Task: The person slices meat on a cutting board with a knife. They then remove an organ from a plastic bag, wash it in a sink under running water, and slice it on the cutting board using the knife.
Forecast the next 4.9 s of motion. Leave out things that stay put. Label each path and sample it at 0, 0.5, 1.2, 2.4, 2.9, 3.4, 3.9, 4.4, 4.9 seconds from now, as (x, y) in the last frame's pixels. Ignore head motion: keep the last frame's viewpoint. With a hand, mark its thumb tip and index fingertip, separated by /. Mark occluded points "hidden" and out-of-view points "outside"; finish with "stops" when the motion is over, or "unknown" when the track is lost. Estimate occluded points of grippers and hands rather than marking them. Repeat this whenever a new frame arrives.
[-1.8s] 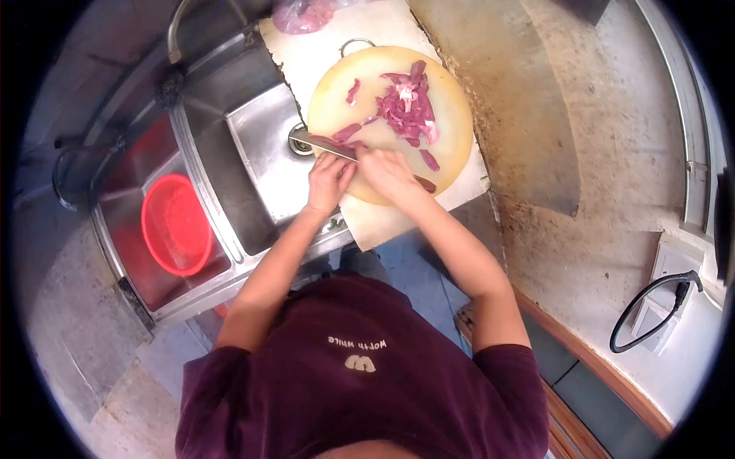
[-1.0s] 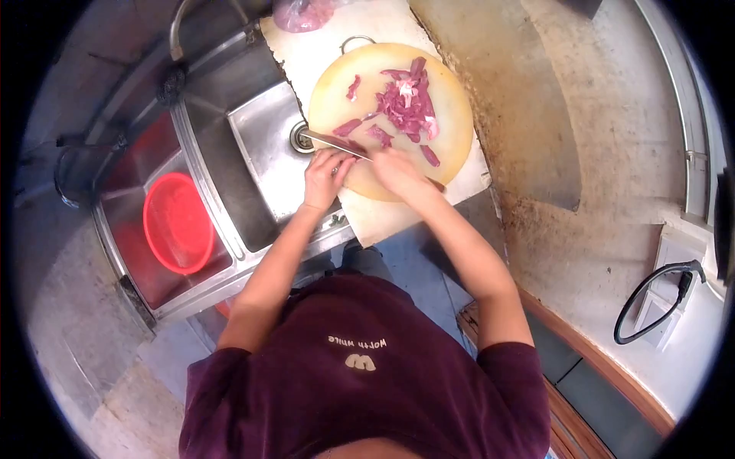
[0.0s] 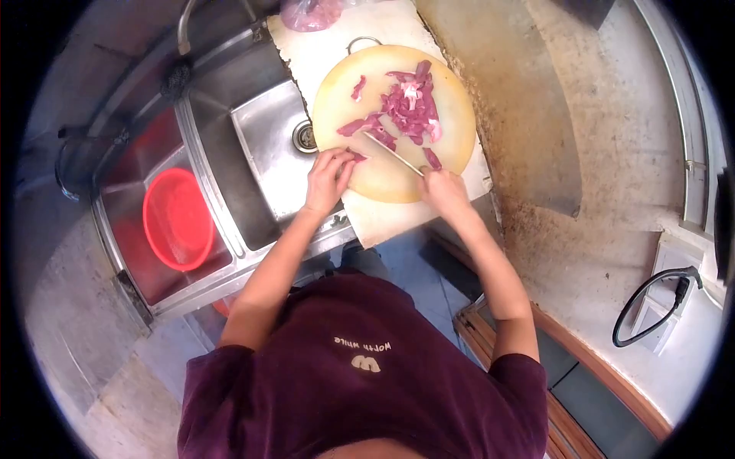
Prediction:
steel cleaver: (397, 156) (355, 156) (323, 145) (445, 177) (398, 191) (385, 130) (413, 134) stops
long strip of raw meat with fat: (421, 76) (421, 76) (421, 76) (421, 76) (421, 71) (355, 57) (364, 149) (373, 145) (372, 143)
pile of sliced meat: (409, 114) (409, 114) (409, 114) (402, 130) (394, 131) (412, 120) (411, 102) (414, 108) (414, 108)
left hand: (352, 164)/(350, 158) (350, 165)/(349, 160) (348, 168)/(350, 162) (405, 128)/(412, 115) (419, 67)/(416, 73) (351, 50)/(364, 61) (356, 153)/(364, 147) (350, 151)/(360, 141) (371, 135)/(366, 123)
right hand: (427, 183)/(425, 180) (388, 171)/(383, 169) (364, 163)/(363, 163) (458, 207)/(461, 215) (427, 219)/(428, 222) (406, 153)/(410, 151) (427, 166)/(432, 165) stops

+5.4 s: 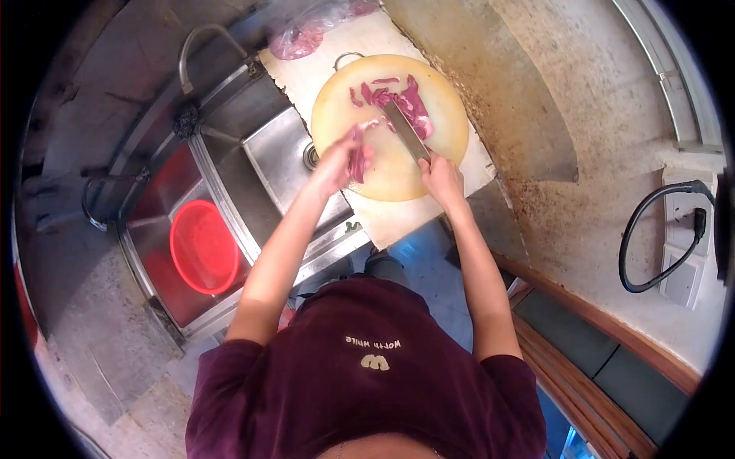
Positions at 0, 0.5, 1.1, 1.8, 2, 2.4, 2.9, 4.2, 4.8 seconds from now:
steel cleaver: (407, 132) (395, 142) (344, 114) (340, 107) (367, 109) (354, 135) (377, 182) (394, 134) (404, 143)
long strip of raw meat with fat: (358, 155) (362, 157) (362, 157) (359, 160) (361, 156) (360, 167) (358, 165) (340, 149) (340, 149)
left hand: (358, 142)/(366, 134) (357, 167)/(353, 160) (365, 160)/(367, 154) (365, 160)/(365, 152) (366, 156)/(366, 149) (365, 168)/(366, 161) (358, 168)/(359, 161) (279, 230)/(283, 221) (244, 246)/(238, 240)
right hand: (423, 161)/(428, 161) (416, 173)/(421, 174) (371, 140)/(372, 140) (360, 134)/(365, 136) (386, 134)/(392, 135) (374, 167)/(378, 162) (399, 216)/(402, 214) (412, 161)/(416, 165) (425, 165)/(431, 167)

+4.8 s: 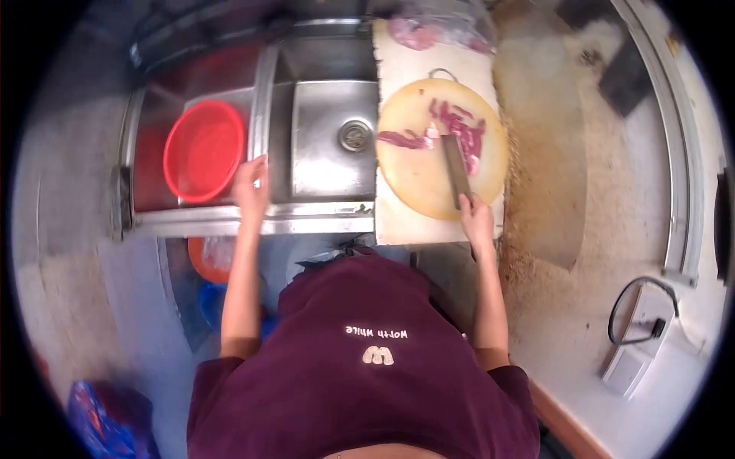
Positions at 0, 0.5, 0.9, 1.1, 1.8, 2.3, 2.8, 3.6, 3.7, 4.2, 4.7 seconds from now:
steel cleaver: (456, 169) (458, 198) (432, 174) (429, 179) (439, 188) (444, 178) (426, 148) (440, 178) (462, 174) (451, 179) (434, 182)
long strip of raw meat with fat: (402, 140) (415, 160) (410, 159) (411, 156) (413, 157) (412, 151) (410, 153) (406, 159) (405, 162) (418, 162) (415, 170)
left hand: (266, 167)/(263, 158) (406, 159)/(415, 159) (408, 166)/(414, 160) (412, 164)/(414, 157) (414, 166)/(419, 160) (425, 166)/(430, 162) (422, 167)/(426, 163) (406, 161)/(408, 147) (404, 166)/(410, 155) (406, 162)/(417, 158) (410, 172)/(416, 167)
right hand: (463, 196)/(464, 200) (461, 227)/(461, 234) (440, 203)/(443, 209) (443, 210)/(444, 215) (449, 213)/(452, 217) (453, 207)/(455, 213) (438, 176)/(439, 183) (450, 204)/(452, 212) (460, 202)/(462, 209) (455, 209)/(457, 219) (437, 212)/(438, 221)

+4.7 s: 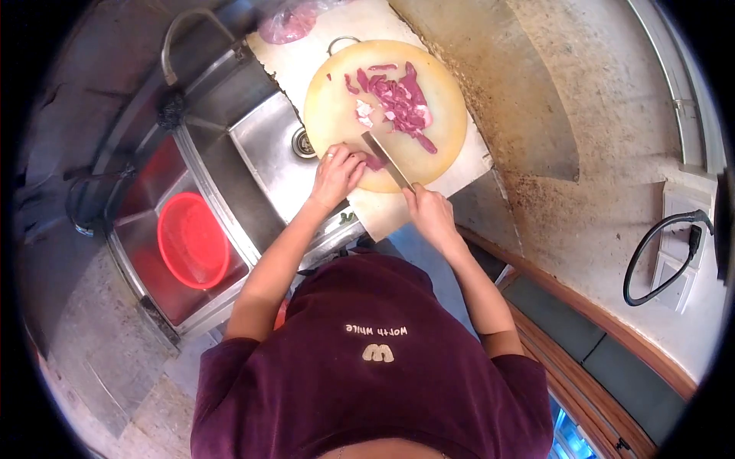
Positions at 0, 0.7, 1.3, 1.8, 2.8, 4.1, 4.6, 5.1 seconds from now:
steel cleaver: (388, 162) (372, 143) (385, 177) (383, 175) (349, 126) (334, 139) (439, 110) (390, 177)
long strip of raw meat with fat: (365, 160) (364, 158) (359, 158) (353, 155) (353, 155) (340, 157) hidden hidden
left hand: (361, 166)/(363, 158) (361, 164)/(364, 158) (361, 165)/(362, 159) (359, 164)/(359, 159) (354, 163)/(355, 155) (345, 159)/(343, 155) (393, 123)/(396, 115) (420, 105)/(412, 86)
right hand: (407, 191)/(414, 196) (393, 167)/(400, 171) (406, 206)/(412, 204) (402, 200)/(409, 204) (371, 153)/(378, 162) (355, 165)/(365, 168) (444, 141)/(443, 149) (420, 191)/(425, 189)

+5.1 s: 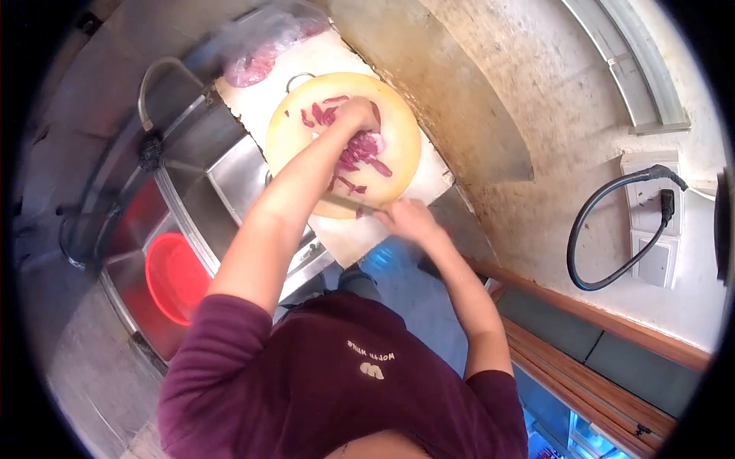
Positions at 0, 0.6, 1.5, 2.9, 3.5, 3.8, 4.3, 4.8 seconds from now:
steel cleaver: (348, 204) (351, 135) (349, 159) (315, 171) (287, 155) (318, 176) (331, 146) (291, 153)
thick strip of raw meat with fat: (373, 117) (335, 84) (315, 167) (303, 175) (301, 173) (302, 177) stops
pile of sliced meat: (359, 147) (345, 119) (351, 126) stops
left hand: (373, 132)/(365, 114) (332, 71)/(335, 79) (315, 178)/(315, 170) (308, 175)/(306, 170) (308, 179)/(305, 175) (308, 176)/(305, 172) (311, 181)/(309, 170) (314, 180)/(312, 172)
right hand: (377, 214)/(384, 212) (370, 156)/(377, 157) (369, 180)/(378, 184) (342, 185)/(347, 185) (312, 173)/(321, 177) (341, 190)/(344, 190) (351, 168)/(363, 173) (316, 171)/(322, 166)

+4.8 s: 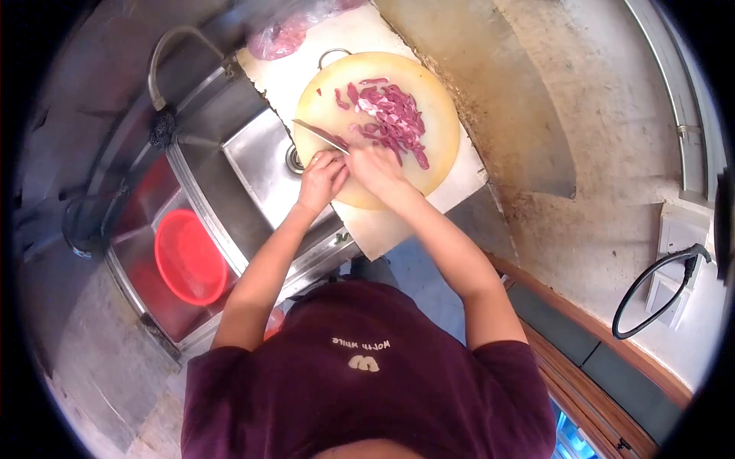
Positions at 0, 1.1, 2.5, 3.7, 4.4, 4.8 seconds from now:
steel cleaver: (324, 138) (330, 129) (365, 161) (321, 149) (380, 157) (353, 180)
thick strip of raw meat with fat: (340, 161) (347, 157) (340, 160) (336, 167) (339, 171) (331, 176)
left hand: (348, 169)/(346, 161) (347, 167)/(347, 159) (343, 171)/(343, 164) (337, 179)/(339, 171) (329, 181)/(339, 174) (337, 184)/(337, 178)
right hand: (351, 159)/(357, 154) (353, 144)/(364, 149) (384, 178)/(396, 181) (340, 164)/(353, 168) (398, 182)/(406, 191) (374, 198)/(389, 202)

